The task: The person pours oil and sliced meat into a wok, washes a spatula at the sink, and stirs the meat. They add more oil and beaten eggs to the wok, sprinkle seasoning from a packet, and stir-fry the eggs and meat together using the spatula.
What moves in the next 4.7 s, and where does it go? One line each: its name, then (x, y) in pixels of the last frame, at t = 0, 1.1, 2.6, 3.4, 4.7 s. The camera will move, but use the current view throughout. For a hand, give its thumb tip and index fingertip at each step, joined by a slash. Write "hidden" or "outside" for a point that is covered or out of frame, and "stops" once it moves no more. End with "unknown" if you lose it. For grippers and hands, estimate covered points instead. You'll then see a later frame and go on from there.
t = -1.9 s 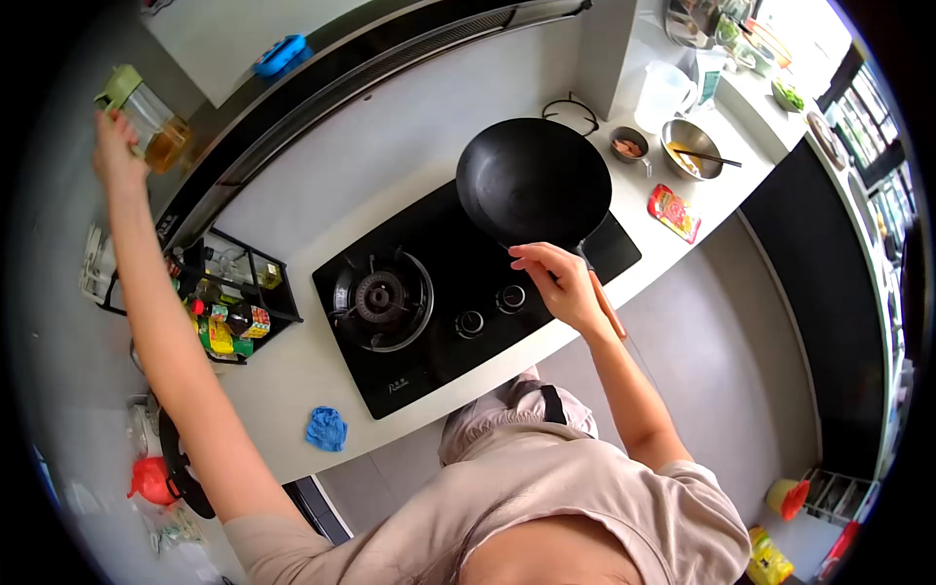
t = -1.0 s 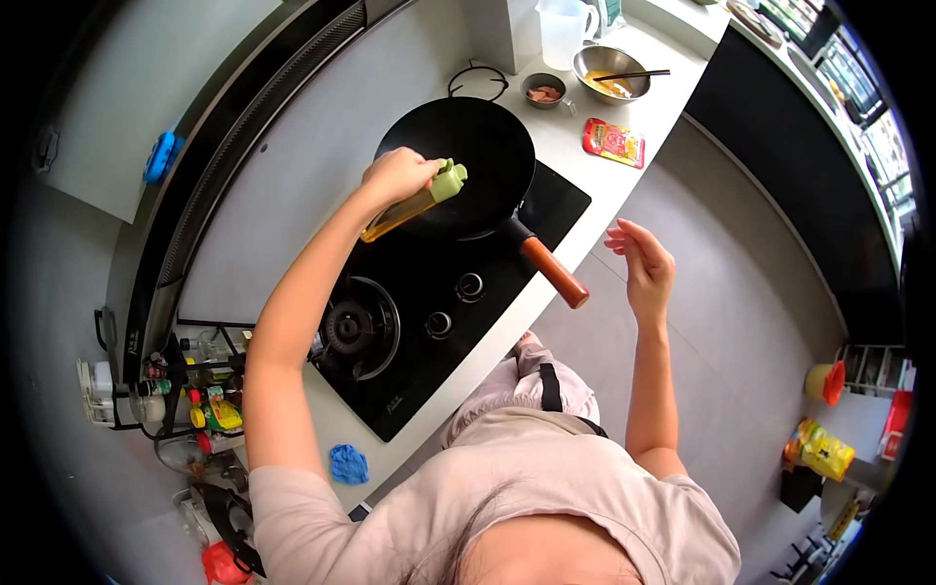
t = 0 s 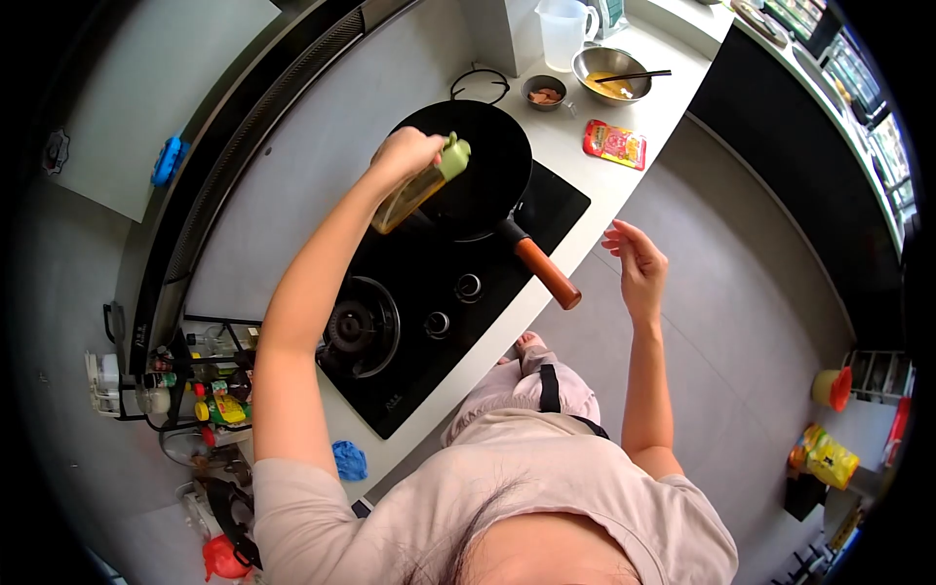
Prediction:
oil bottle with green lid: (420, 186) (110, 266) (96, 266) stops
small metal cup with handle: (544, 94) (544, 94) (544, 94) (544, 94) (461, 118)
sliced meat: (544, 97) (544, 97) (544, 97) (544, 97) (449, 176)
left hand: (440, 145)/(430, 164) (46, 307)/(60, 314) (279, 269)/(277, 265) (411, 294)/(400, 293) (427, 332)/(419, 331)
right hand: (623, 238)/(614, 223) (476, 206)/(461, 195) (568, 174)/(559, 160) (562, 103)/(565, 108) (496, 121)/(498, 119)

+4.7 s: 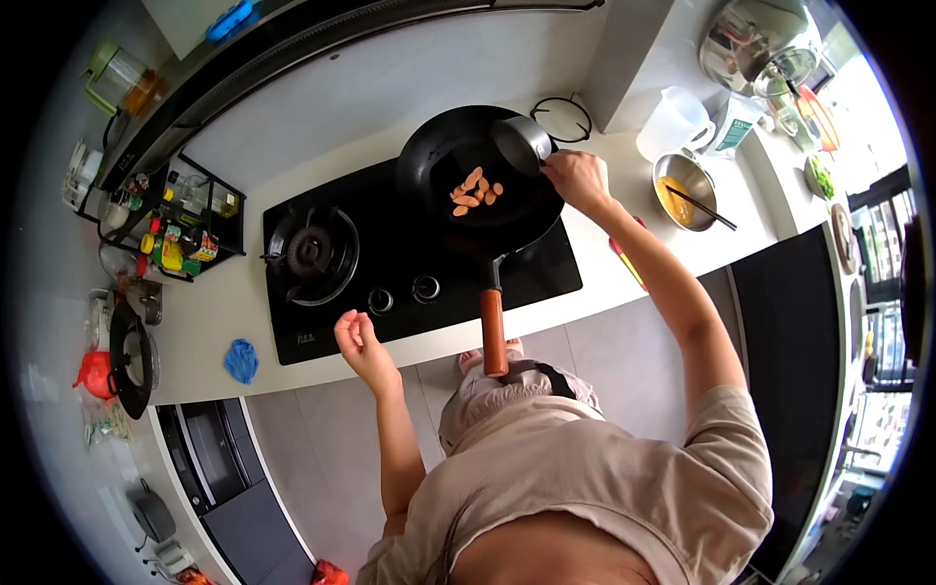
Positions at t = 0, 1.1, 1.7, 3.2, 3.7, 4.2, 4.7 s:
small metal cup with handle: (522, 145) (646, 225) (653, 211) (779, 350) hidden hidden hidden
sliced meat: (474, 190) (519, 200) (519, 200) hidden hidden hidden hidden
left hand: (361, 318)/(356, 312) (614, 208)/(606, 193) (585, 194)/(581, 187) (793, 383)/(793, 382) (823, 454)/(822, 455) (815, 512)/(814, 513) (819, 531)/(818, 532)
right hand: (550, 170)/(554, 169) (619, 265)/(624, 264) (628, 249)/(629, 247) (788, 421)/(790, 414) (797, 506)/(798, 503) (779, 557)/(780, 557) (797, 571)/(798, 571)

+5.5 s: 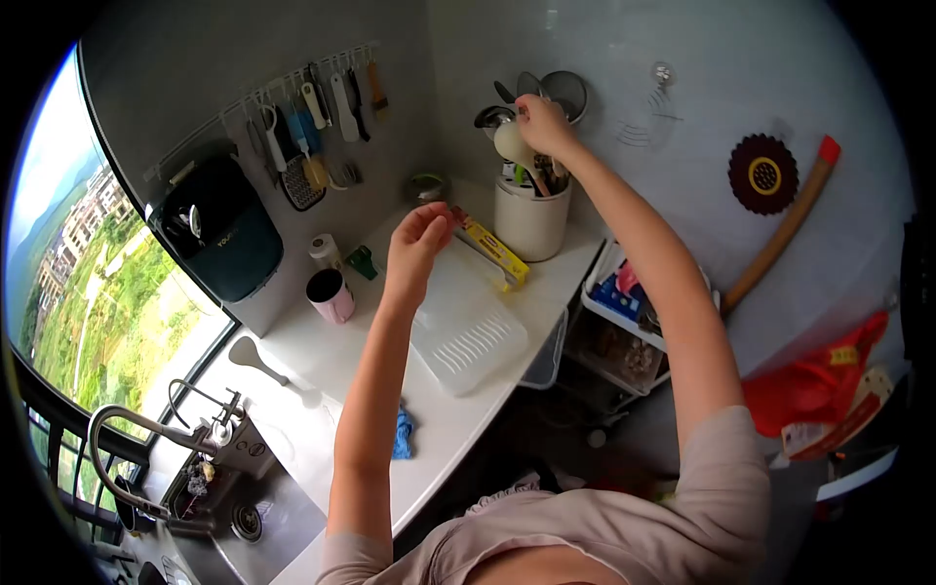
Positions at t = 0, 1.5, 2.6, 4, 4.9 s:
metal spatula with wooden handle: hidden (284, 243) (258, 576) outside (228, 583)
metal faucet lever: (222, 420) (222, 420) (199, 434) (190, 442) (190, 442)
left hand: (441, 218)/(446, 208) (306, 315)/(276, 298) outside outside outside
right hand: (518, 116)/(517, 103) (334, 116)/(333, 125) (210, 446)/(192, 434) (214, 538)/(214, 529) (214, 539)/(213, 526)

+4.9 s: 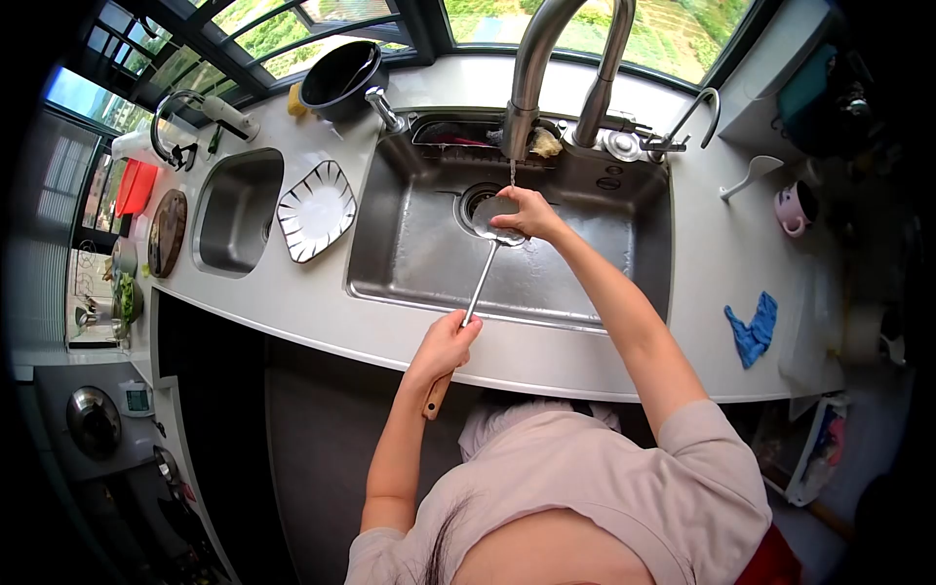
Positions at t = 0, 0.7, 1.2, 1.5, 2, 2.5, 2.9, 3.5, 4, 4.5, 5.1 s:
metal spatula with wooden handle: (478, 290) (467, 285) (500, 292) (477, 331) (387, 454) (241, 528) (217, 314) (152, 392) (161, 502) (164, 528) (168, 526)
left hand: (480, 321)/(479, 330) (462, 331)/(456, 325) (484, 343)/(475, 338) (483, 375)/(480, 371) (409, 469)/(428, 462) (304, 567)/(301, 550) (276, 561)/(274, 553) (230, 547)/(230, 543) (221, 566)/(221, 563) (210, 567)/(211, 566) (197, 564)/(200, 561)
right hand: (493, 215)/(500, 199) (618, 134)/(644, 125) (648, 171)/(637, 154) (596, 241)/(583, 233) (436, 397)/(424, 380) (291, 546)/(283, 538) (256, 346)/(243, 328) (173, 409)/(178, 405) (177, 507)/(172, 500) (164, 520)/(164, 521) (169, 523)/(167, 522)

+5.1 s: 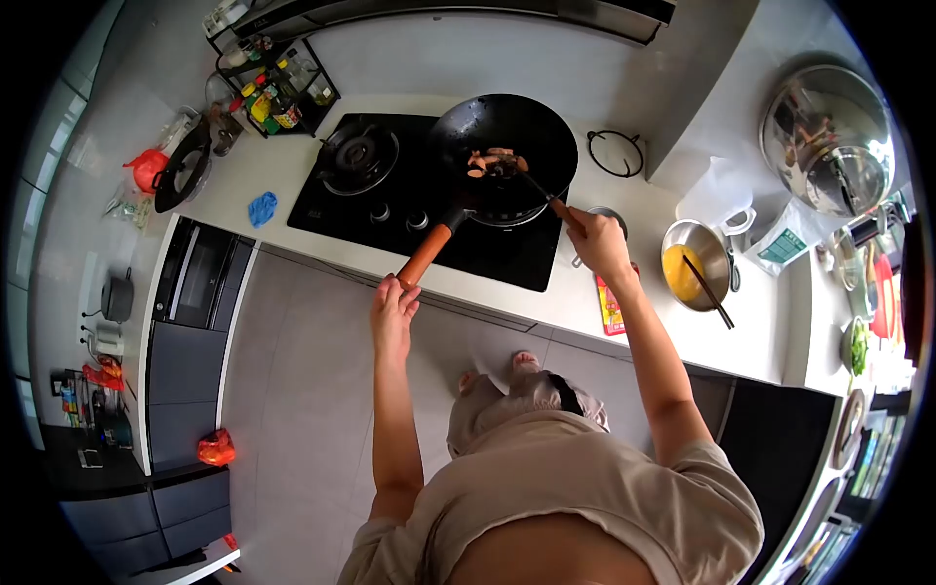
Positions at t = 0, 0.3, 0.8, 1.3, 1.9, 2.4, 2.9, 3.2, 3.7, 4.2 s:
sliced meat: (494, 161) (493, 163) (503, 177) (482, 167) (484, 156) (485, 163) (490, 169) (492, 172) (490, 170) (485, 189)
metal spatula with wooden handle: (541, 190) (526, 186) (569, 213) (544, 218) (524, 213) (520, 205) (528, 200) (530, 189) (557, 169) (538, 198)
left hand: (393, 280)/(397, 275) (394, 277)/(404, 274) (395, 277)/(415, 279) stops
right hand: (573, 230)/(567, 210) (546, 219)/(546, 195) (613, 264)/(602, 238) (596, 271)/(592, 244) (567, 260)/(552, 236) (549, 245)/(544, 228) (567, 241)/(551, 220) (566, 234)/(551, 207) (577, 203)/(571, 203) (588, 231)/(578, 213)

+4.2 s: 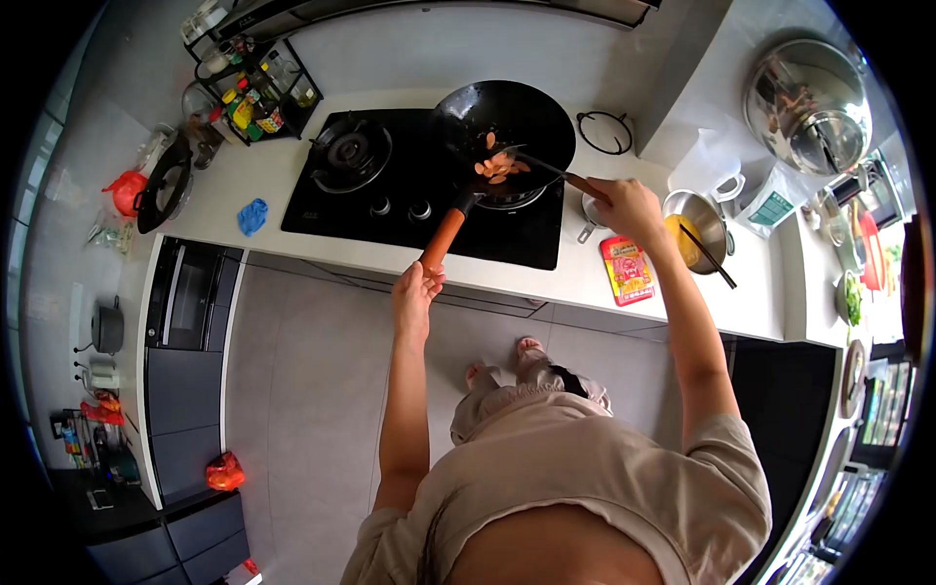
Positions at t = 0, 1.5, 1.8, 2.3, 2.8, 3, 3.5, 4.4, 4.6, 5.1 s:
sliced meat: (500, 164) (490, 135) (505, 157) (499, 164) (471, 150) (484, 151) (511, 158) (494, 141) (494, 141) (504, 158)
metal spatula with wooden handle: (551, 170) (532, 157) (556, 146) (569, 160) (523, 153) (519, 160) (579, 180) (551, 168) (554, 147) (571, 196)
right hand: (603, 198)/(590, 182) (562, 183)/(552, 171) (584, 182)/(581, 175) (600, 197)/(598, 204) (558, 191)/(554, 189) (546, 189)/(541, 172) (629, 213)/(613, 193) (581, 201)/(571, 180) (577, 181)/(572, 171) (618, 240)/(609, 215)

